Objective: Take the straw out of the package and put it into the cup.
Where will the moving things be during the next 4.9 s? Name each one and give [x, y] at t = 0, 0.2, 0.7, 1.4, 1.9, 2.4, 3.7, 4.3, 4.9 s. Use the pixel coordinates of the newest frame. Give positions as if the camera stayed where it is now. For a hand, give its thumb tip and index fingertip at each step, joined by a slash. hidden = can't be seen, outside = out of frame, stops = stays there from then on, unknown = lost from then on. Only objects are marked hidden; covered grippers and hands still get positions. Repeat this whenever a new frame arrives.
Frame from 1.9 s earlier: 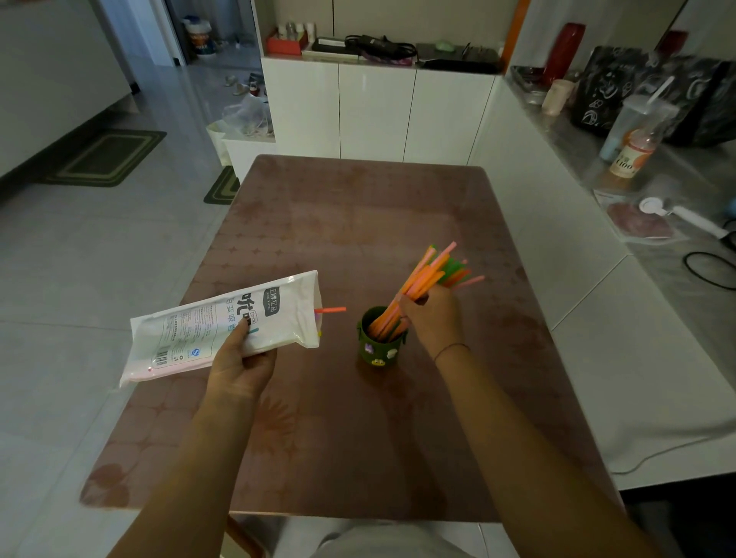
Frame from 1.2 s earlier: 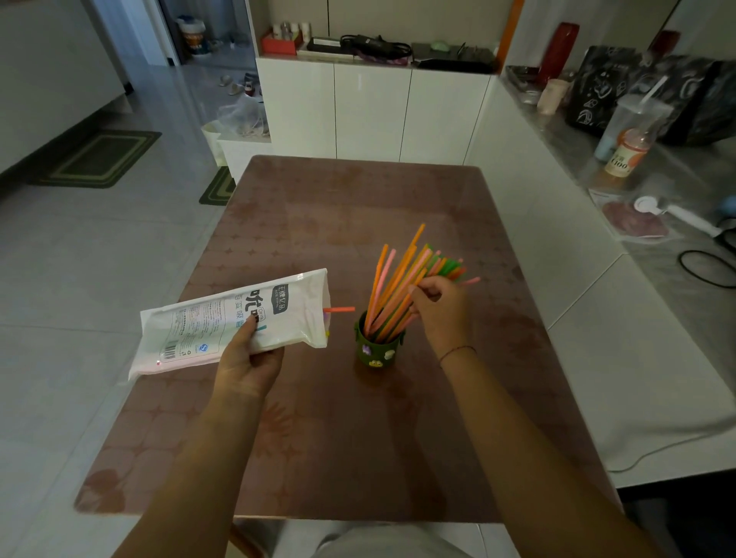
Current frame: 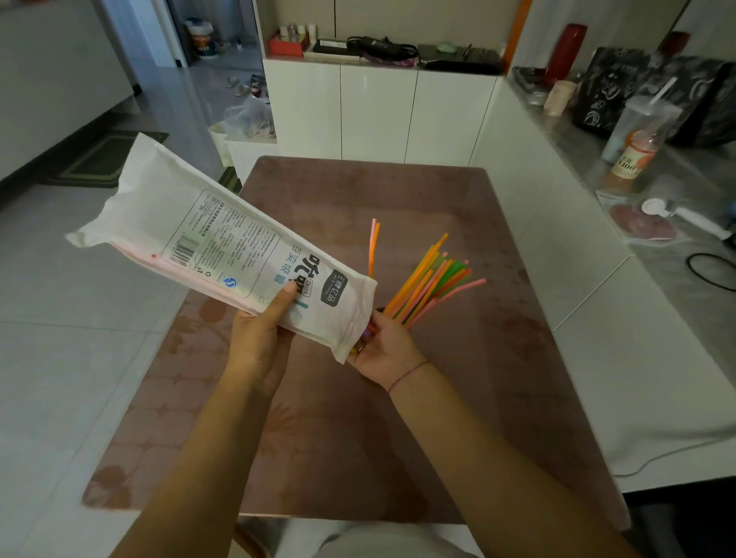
white plastic straw package: [230, 251] [227, 285] [235, 315] [254, 325] [231, 330] [237, 330] [248, 321] [237, 261] [264, 328]
bunch of mostly purple straws: [368, 333] [365, 321] [356, 314] [397, 314] [452, 294] [418, 306] [405, 301] stops
left hand: [294, 286]/[285, 263] [274, 294]/[264, 274] [263, 306]/[254, 293] [285, 318]/[275, 304] [258, 320]/[248, 309] [265, 321]/[254, 309] [276, 314]/[264, 301] [296, 297]/[283, 277] [290, 328]/[281, 317]
right hand: [361, 306]/[358, 312] [367, 304]/[354, 305] [375, 302]/[371, 300] [375, 302]/[369, 296] [457, 273]/[453, 278] [413, 291]/[418, 301] [409, 310]/[400, 333] [364, 326]/[355, 326] [375, 322]/[372, 322]

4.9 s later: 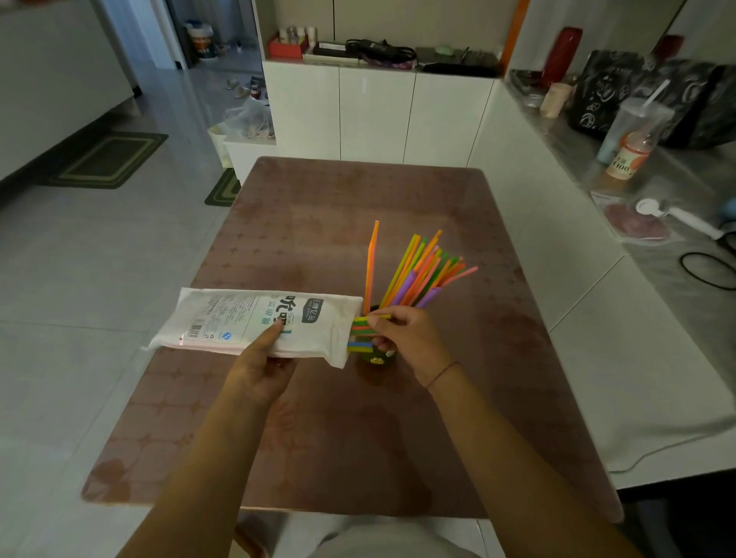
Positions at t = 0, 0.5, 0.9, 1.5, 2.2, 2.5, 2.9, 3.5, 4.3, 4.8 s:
white plastic straw package: [262, 323] [252, 329] [251, 336] [237, 341] [239, 335] [239, 334] [235, 334] [238, 330] [246, 321] [222, 272]
bunch of green, yellow, orange and pink straws: [362, 328] [386, 314] [400, 308] [465, 292] [453, 269] [442, 267] [411, 282] [406, 283] [404, 285] [409, 281]
bunch of blue, green and orange straws: hidden hidden hidden [331, 337] [333, 334] [334, 332] [329, 332] [331, 329] [339, 325] [353, 322]
left hand: [288, 323]/[280, 313] [285, 326]/[275, 321] [284, 331]/[275, 327] [266, 332]/[257, 329] [268, 326]/[258, 325] [268, 325]/[257, 323] [264, 325]/[254, 321] [266, 323]/[255, 319] [274, 315]/[264, 311] [278, 285]/[262, 269]
right hand: [372, 318]/[369, 318] [390, 303]/[388, 306] [387, 305]/[388, 308] [476, 277]/[473, 289] [464, 246]/[465, 264] [434, 246]/[439, 268] [405, 266]/[417, 285] [402, 265]/[417, 266] [424, 250]/[430, 239] [357, 312]/[348, 314]

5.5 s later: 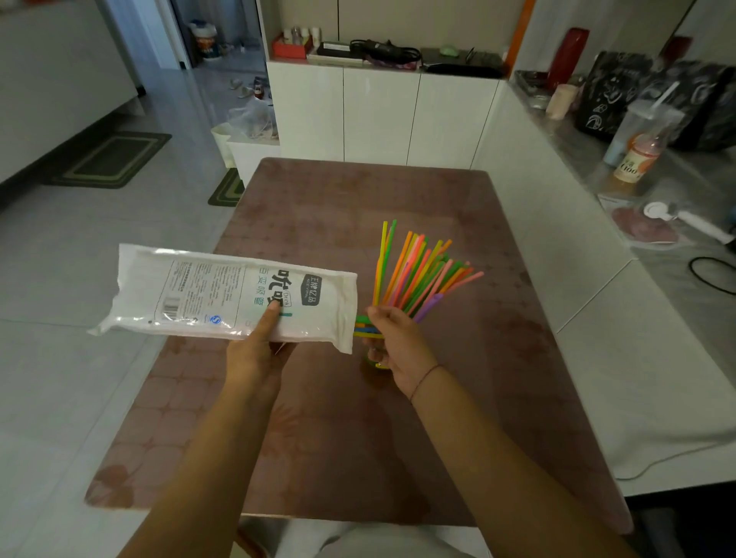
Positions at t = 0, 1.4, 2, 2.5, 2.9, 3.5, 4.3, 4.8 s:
white plastic straw package: [232, 297] [237, 329] [232, 335] [236, 334] [241, 327] [231, 306] [227, 260] [234, 257]
bunch of blue, green and orange straws: [367, 327] [413, 307] [447, 285] [409, 297] [403, 287] stops
left hand: [282, 305]/[268, 295] [277, 321]/[267, 316] [270, 324]/[259, 322] [273, 327]/[263, 323] [278, 321]/[268, 318] [277, 306]/[266, 295] [279, 291]/[280, 279] [303, 309]/[300, 297]
right hand: [368, 308]/[367, 312] [400, 295]/[398, 298] [437, 269]/[438, 286] [389, 305]/[403, 309] [406, 294]/[414, 305] [389, 293]/[393, 303] [343, 323]/[333, 322] [350, 316]/[334, 311]

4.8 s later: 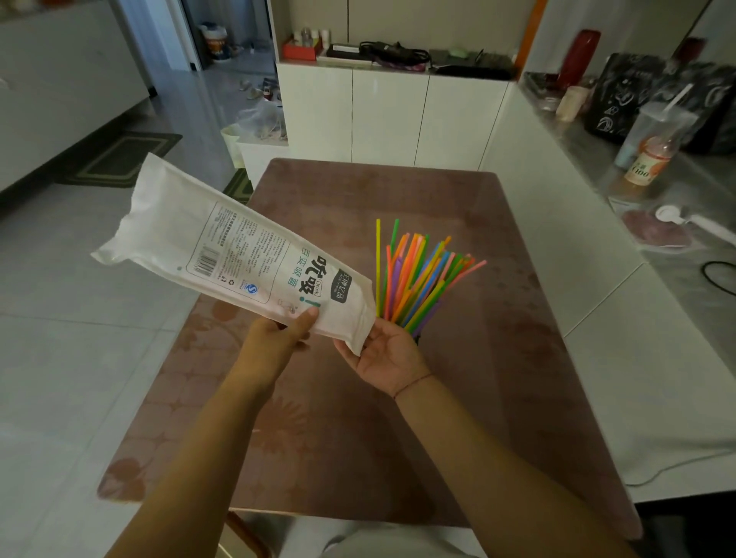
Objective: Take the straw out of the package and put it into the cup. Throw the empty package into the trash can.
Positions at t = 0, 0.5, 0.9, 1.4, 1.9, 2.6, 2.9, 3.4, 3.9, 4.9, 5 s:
white plastic straw package: [247, 255] [246, 275] [240, 266] [224, 267] [247, 324] [275, 324] [284, 324] [309, 321] [331, 322] [284, 354] [262, 369]
small bunch of pink straws: hidden hidden hidden [358, 344] [366, 325] [427, 303] [406, 319] [402, 307] stops
left hand: [314, 308]/[311, 296] [311, 319]/[294, 306] [306, 314]/[290, 293] [271, 300]/[267, 291] [265, 329]/[262, 327] [283, 328]/[283, 327] [289, 328]/[288, 325] [310, 329]/[312, 327] [289, 324]/[301, 333] [255, 364]/[259, 365] [228, 374]/[236, 372]
right hand: [360, 316]/[344, 310] [363, 317]/[350, 314] [363, 314]/[351, 312] [356, 324]/[346, 325] [375, 322]/[371, 314] [428, 293]/[428, 293] [401, 314]/[406, 312] [400, 313]/[417, 297] [360, 303]/[352, 291] [317, 336]/[305, 329] [296, 340]/[283, 345]

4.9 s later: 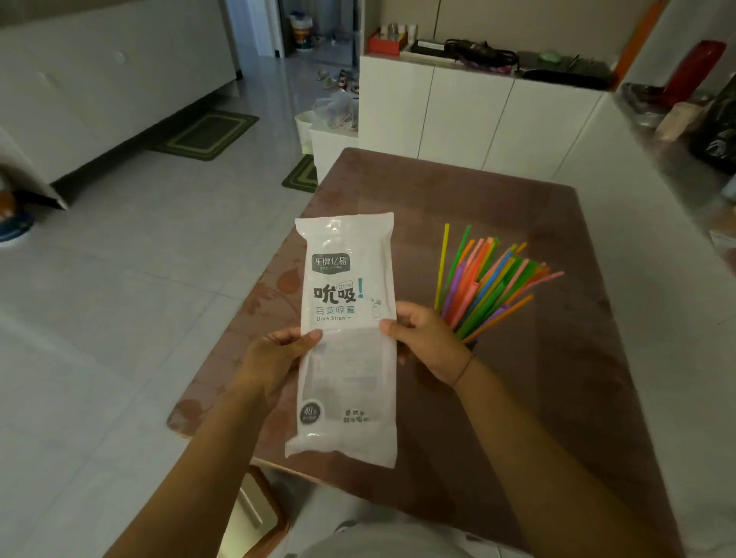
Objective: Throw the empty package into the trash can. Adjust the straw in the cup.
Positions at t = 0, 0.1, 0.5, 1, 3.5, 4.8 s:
white plastic straw package: [346, 334] [325, 344] [258, 398] [203, 498] hidden hidden
left hand: [319, 337]/[321, 340] [294, 342]/[300, 342] [226, 385]/[244, 380] [163, 521]/[172, 516] unknown
right hand: [381, 322]/[370, 313] [360, 322]/[348, 324] [285, 326]/[257, 317] [230, 484]/[222, 482] unknown

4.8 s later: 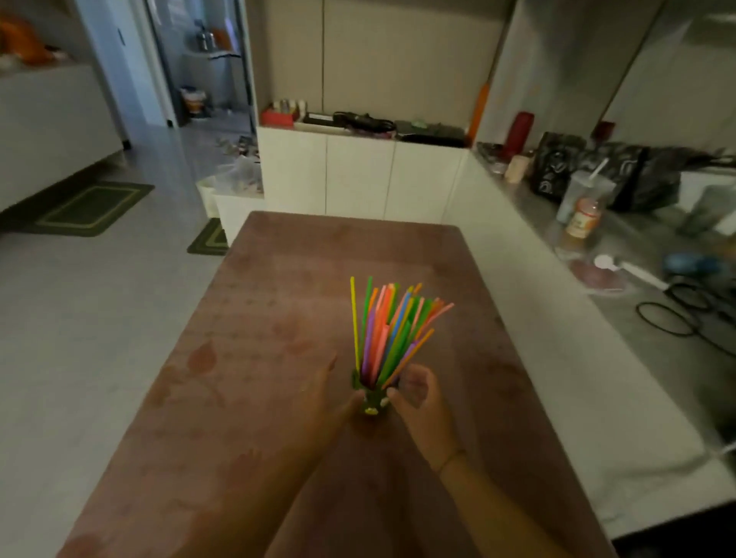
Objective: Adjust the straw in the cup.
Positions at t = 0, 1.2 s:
left hand: [370, 390]/[332, 358] [411, 371]/[386, 340]
right hand: [386, 394]/[404, 375] [402, 361]/[417, 341]

